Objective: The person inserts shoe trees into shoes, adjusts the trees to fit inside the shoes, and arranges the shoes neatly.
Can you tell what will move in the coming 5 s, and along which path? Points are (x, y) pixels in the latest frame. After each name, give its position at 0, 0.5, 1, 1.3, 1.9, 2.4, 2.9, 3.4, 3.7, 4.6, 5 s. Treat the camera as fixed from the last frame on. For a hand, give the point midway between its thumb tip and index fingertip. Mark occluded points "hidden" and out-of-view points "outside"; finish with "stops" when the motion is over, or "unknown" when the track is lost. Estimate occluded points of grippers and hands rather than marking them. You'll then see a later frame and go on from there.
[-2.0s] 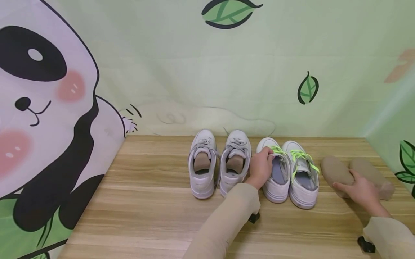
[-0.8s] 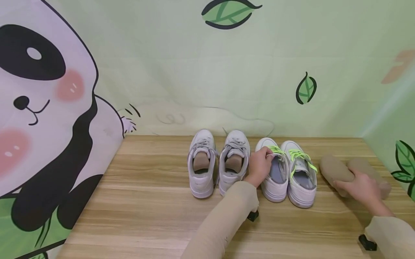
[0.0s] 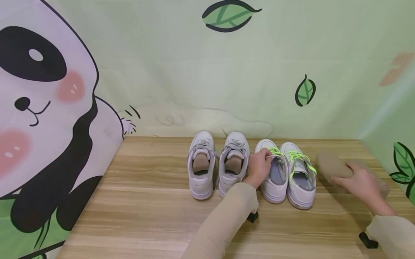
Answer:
tan foam shoe tree: (335, 170) (333, 168) (328, 166) (325, 166) (317, 168) (310, 173) (303, 178) (298, 181) (295, 182) (290, 181) (289, 180)
right hand: (324, 167) (322, 164) (318, 163) (316, 163) (310, 165) (304, 168) (298, 173) (292, 175) (289, 176) (284, 175) (282, 175)

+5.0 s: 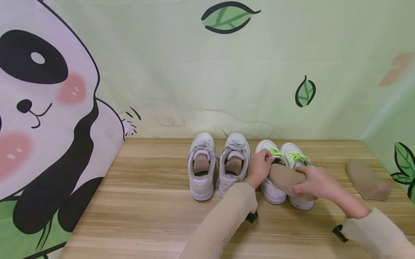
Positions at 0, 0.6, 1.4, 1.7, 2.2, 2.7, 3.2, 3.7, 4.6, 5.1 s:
tan foam shoe tree: (289, 181) (287, 179) (284, 176) (283, 176) (281, 175) stops
right hand: (283, 175) (280, 176) (277, 175) (278, 175) (276, 176) (276, 175) (275, 174) (272, 171) (272, 166) (271, 166)

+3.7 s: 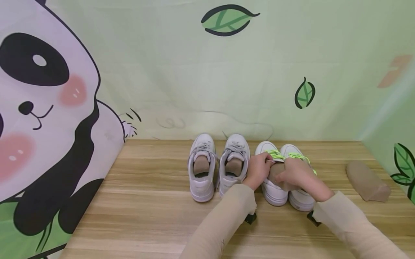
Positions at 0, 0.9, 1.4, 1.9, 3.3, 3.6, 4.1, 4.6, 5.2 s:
right hand: (272, 172) (272, 167) (271, 167) (270, 167) (273, 166) stops

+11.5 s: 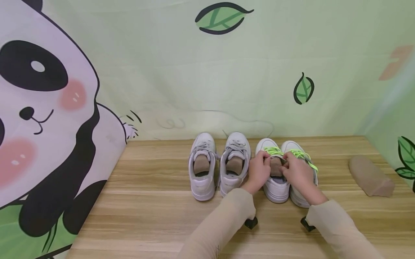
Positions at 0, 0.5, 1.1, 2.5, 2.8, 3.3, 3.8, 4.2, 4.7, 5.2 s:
right hand: (274, 160) (274, 160) (275, 160) (277, 158) (278, 158) (283, 157) (304, 154) (322, 152) (335, 152) (349, 155)

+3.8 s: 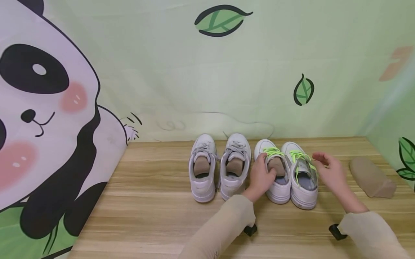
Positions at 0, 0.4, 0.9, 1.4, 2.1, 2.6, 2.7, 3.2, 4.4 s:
right hand: (304, 155) (322, 153) (335, 153) (349, 156) (356, 161) (355, 164) (355, 164) (358, 168) (359, 171)

